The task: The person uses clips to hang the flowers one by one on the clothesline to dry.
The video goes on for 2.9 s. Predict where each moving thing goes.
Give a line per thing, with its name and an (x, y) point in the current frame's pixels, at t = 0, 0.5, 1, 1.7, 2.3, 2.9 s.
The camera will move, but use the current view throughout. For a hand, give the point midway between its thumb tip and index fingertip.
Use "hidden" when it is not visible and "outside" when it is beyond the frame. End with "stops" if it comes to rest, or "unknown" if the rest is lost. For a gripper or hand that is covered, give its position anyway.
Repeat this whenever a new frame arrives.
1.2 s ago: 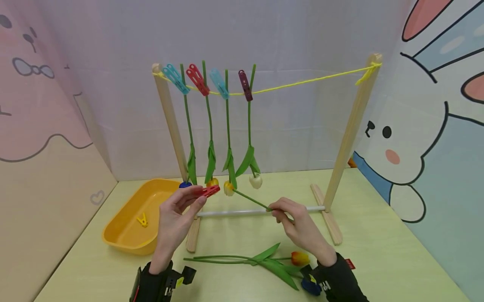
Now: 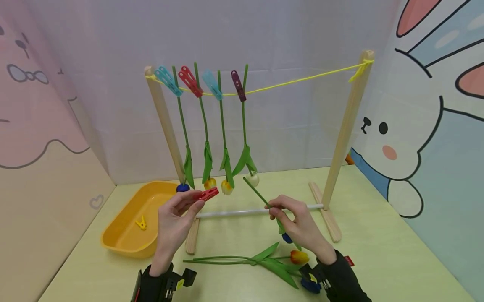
red clothespin: (209, 195) (209, 196) (210, 194) (213, 179) (225, 117) (248, 81)
blue tulip with straight stem: (272, 210) (273, 209) (274, 209) (284, 175) (279, 131) (273, 123)
left hand: (201, 199) (202, 200) (202, 197) (206, 181) (217, 115) (239, 69)
right hand: (268, 211) (268, 212) (270, 210) (279, 174) (275, 132) (270, 123)

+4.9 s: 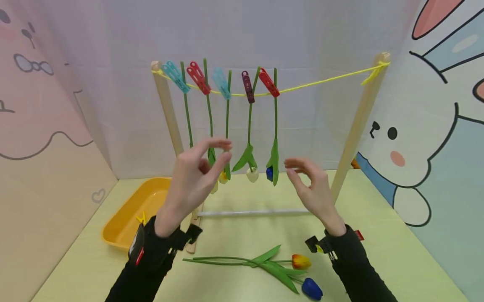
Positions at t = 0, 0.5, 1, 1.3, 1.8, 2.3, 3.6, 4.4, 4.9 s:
yellow clothespin: (141, 219) (141, 219) (141, 219) (144, 218) (143, 217) (141, 217) (151, 205) stops
left hand: (228, 149) (178, 200) (151, 217) (153, 221) (152, 226) (142, 214) (152, 195) (151, 191) (153, 189)
right hand: (286, 166) (273, 209) (272, 212) (272, 213) (270, 215) (267, 219) (249, 250) (245, 265) (247, 266)

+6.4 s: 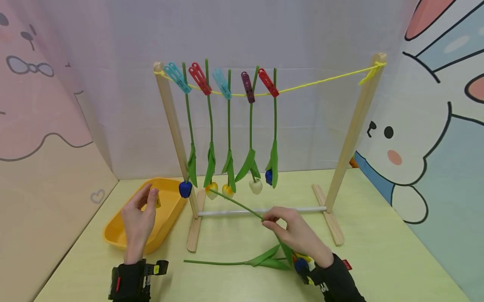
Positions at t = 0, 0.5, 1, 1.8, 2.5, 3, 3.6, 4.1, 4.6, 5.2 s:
yellow clothespin: (157, 200) (157, 198) (158, 196) (162, 194) (162, 194) (174, 183) (190, 168) (206, 148) (211, 136) hidden
blue tulip with curved stem: (268, 222) (273, 215) (274, 211) (275, 212) (275, 214) (278, 210) (291, 182) (299, 159) (305, 152) hidden
right hand: (261, 225) (267, 218) (269, 214) (270, 216) (269, 217) (274, 213) (286, 188) (296, 166) (302, 158) unknown

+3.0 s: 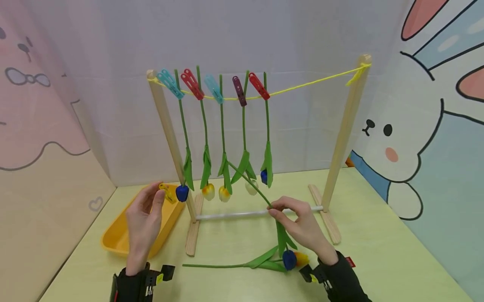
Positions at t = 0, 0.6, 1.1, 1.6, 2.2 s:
yellow clothespin: (170, 186) (186, 171) (200, 151) (204, 139) hidden
blue tulip with curved stem: (273, 210) (284, 183) (292, 160) (297, 152) hidden
right hand: (269, 213) (280, 188) (289, 167) (294, 159) unknown

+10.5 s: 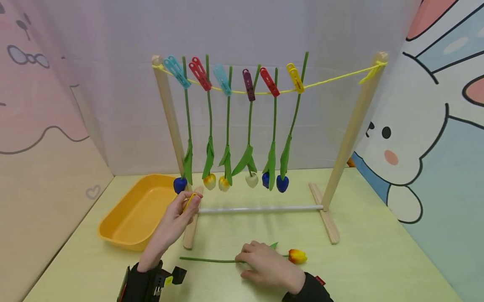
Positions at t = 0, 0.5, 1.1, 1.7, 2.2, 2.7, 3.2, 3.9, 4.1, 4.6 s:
yellow clothespin: (190, 201) (191, 199) (190, 200) (187, 198) (188, 200) (190, 202) (196, 202) (253, 144) (273, 121) hidden
red and yellow tulip: (244, 261) (244, 265) (245, 271) (250, 258) (267, 235) (283, 213) (292, 205) (321, 152) (323, 140) hidden
left hand: (200, 199) (200, 200) (198, 199) (194, 197) (193, 197) (195, 198) (201, 195) (252, 141) (272, 117) unknown
right hand: (238, 270) (238, 270) (241, 271) (248, 261) (262, 238) (280, 219) (289, 210) (315, 161) (318, 148) unknown

